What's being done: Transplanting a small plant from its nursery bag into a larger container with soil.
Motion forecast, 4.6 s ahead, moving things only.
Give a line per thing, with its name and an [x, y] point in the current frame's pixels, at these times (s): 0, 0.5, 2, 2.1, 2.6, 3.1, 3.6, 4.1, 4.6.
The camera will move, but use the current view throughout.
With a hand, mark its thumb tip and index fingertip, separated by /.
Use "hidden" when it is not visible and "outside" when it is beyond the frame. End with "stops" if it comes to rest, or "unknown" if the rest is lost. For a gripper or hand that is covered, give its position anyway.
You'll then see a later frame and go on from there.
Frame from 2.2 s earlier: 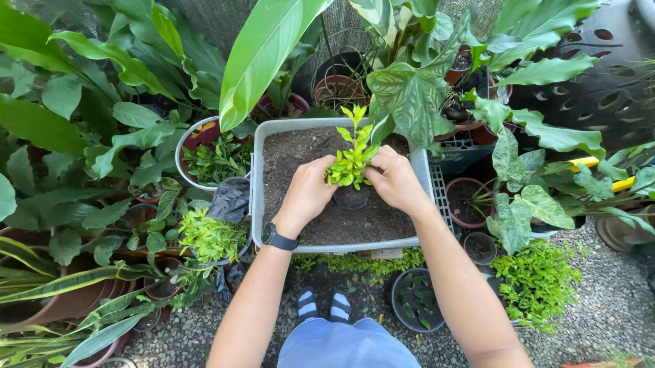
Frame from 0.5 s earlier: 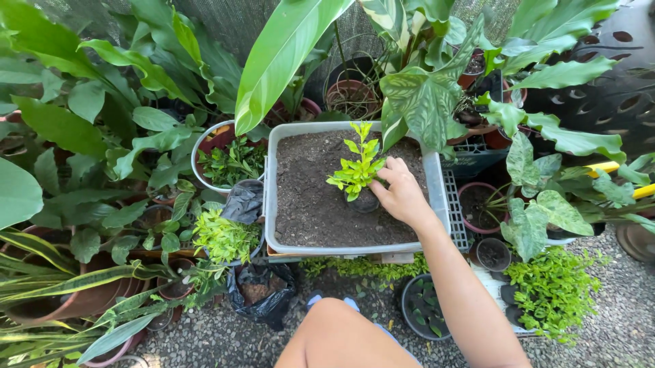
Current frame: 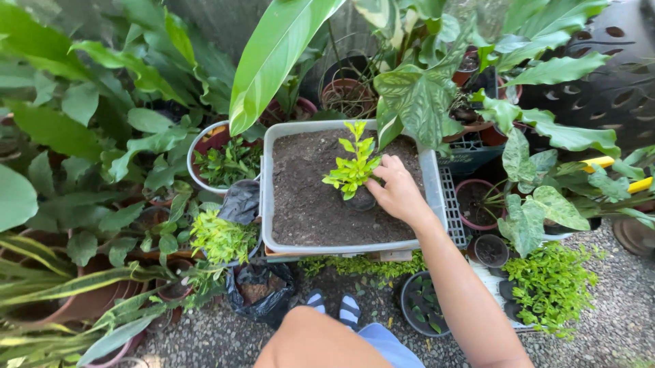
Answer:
right hand: [367, 184]/[369, 177] [361, 190]/[366, 178] [371, 186]/[368, 174] [372, 188]/[368, 175] [369, 191]/[365, 180] [371, 193]/[367, 179] [390, 213]/[395, 211] [385, 235]/[375, 231] [395, 236]/[385, 228]

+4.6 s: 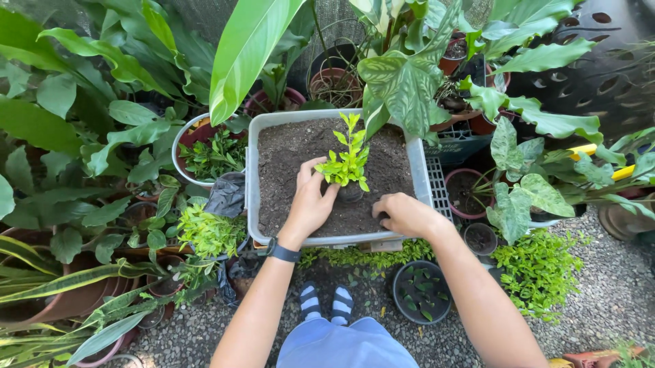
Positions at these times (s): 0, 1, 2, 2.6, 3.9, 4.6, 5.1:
left hand: [338, 185]/[335, 171] [325, 186]/[330, 165] [362, 177]/[347, 156] [352, 172]/[339, 159] [311, 180]/[306, 172] [331, 179]/[324, 165] [319, 177]/[313, 178]
right hand: [386, 225]/[376, 217] [385, 166]/[374, 157] [384, 223]/[375, 216] [363, 204]/[353, 194] [371, 170]/[369, 163] [348, 155]/[334, 156] [381, 173]/[374, 166]

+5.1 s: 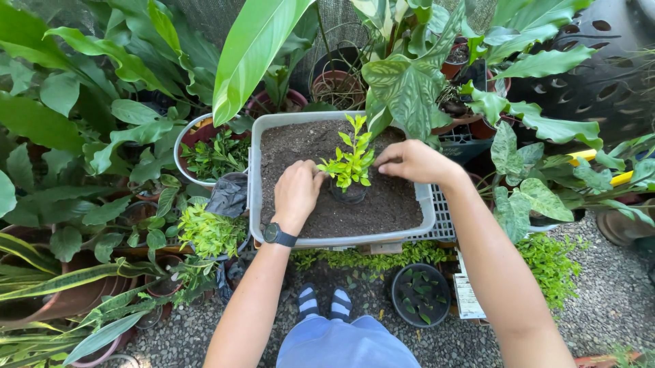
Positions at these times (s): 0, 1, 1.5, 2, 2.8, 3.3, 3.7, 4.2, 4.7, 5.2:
left hand: [321, 175]/[315, 176] [338, 188]/[345, 167] [334, 183]/[342, 170] [334, 181]/[342, 169] [349, 191]/[336, 190] [344, 188]/[336, 181] [332, 173]/[326, 174] [338, 192]/[332, 182] [345, 189]/[342, 165] [358, 183]/[356, 156]
right hand: [383, 172]/[376, 165] [367, 186]/[360, 169] [366, 187]/[358, 169] [364, 188]/[364, 174] [368, 193]/[371, 187] [369, 196]/[367, 186] [369, 182]/[371, 175] [378, 205]/[380, 193] [382, 232]/[377, 225] [379, 164]/[376, 158]

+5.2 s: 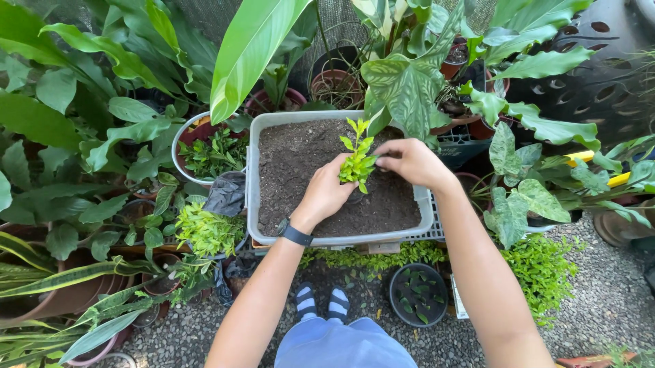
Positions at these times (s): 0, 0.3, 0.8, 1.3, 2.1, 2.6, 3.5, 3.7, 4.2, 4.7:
left hand: [358, 183]/[355, 155] [355, 185]/[356, 161] [360, 198]/[351, 155] [367, 182]/[354, 165] [358, 170]/[347, 158] [327, 192]/[322, 183] [332, 180]/[326, 169] [332, 182]/[327, 177] [335, 186]/[328, 173] [335, 189]/[331, 171]
right hand: [379, 164]/[375, 157] [367, 164]/[348, 155] [388, 205]/[389, 187] [375, 235]/[367, 228] [357, 200]/[348, 189] [383, 201]/[376, 194] [363, 191]/[367, 185] [371, 184]/[376, 179] [395, 183]/[389, 172] [365, 187]/[362, 173]

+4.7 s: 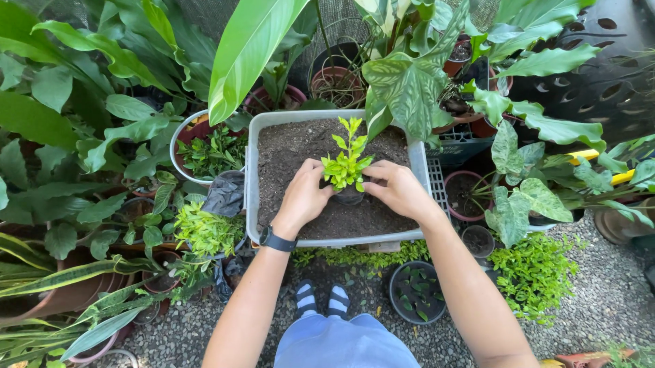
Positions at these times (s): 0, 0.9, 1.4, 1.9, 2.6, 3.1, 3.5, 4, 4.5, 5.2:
left hand: [335, 190]/[331, 172] [331, 187]/[333, 173] [327, 184]/[337, 172] [329, 185]/[338, 170] [349, 200]/[335, 178] [322, 181]/[321, 158] [313, 175]/[312, 167] [326, 190]/[324, 179] [332, 196]/[326, 181] [363, 209]/[327, 166]
right hand: [365, 188]/[362, 174] [361, 185]/[356, 170] [360, 184]/[348, 168] [361, 190]/[357, 176] [366, 185]/[369, 175] [377, 175]/[376, 165] [377, 170]/[381, 163] [378, 191]/[379, 158] [340, 204]/[350, 162] [341, 210]/[363, 147]

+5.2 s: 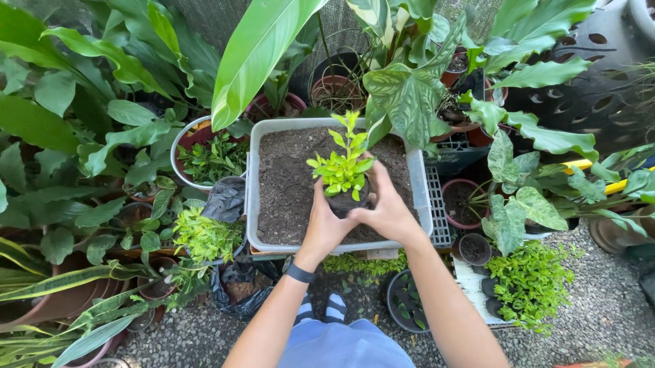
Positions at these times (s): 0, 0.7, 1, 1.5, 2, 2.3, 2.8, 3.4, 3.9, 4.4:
small yellow-green plant in black pot: [345, 176] [352, 175] [360, 175] [358, 178] [356, 180] [354, 179] [345, 176] [342, 180] [343, 181] [425, 167]
left hand: [364, 214]/[329, 171] [368, 211]/[331, 168] [366, 214]/[336, 164] [298, 172]/[328, 149] [302, 165]/[331, 142] [353, 221]/[341, 167] [364, 210]/[324, 169] [360, 213]/[325, 173] [363, 212]/[326, 175] [442, 197]/[409, 155]
right hand: [343, 215]/[364, 153] [398, 172]/[367, 160] [391, 173]/[363, 165] [394, 171]/[358, 166] [392, 171]/[353, 168] [395, 171]/[357, 168] [406, 176]/[386, 155] [382, 176]/[369, 162] [362, 193]/[357, 189] [448, 175]/[449, 174]

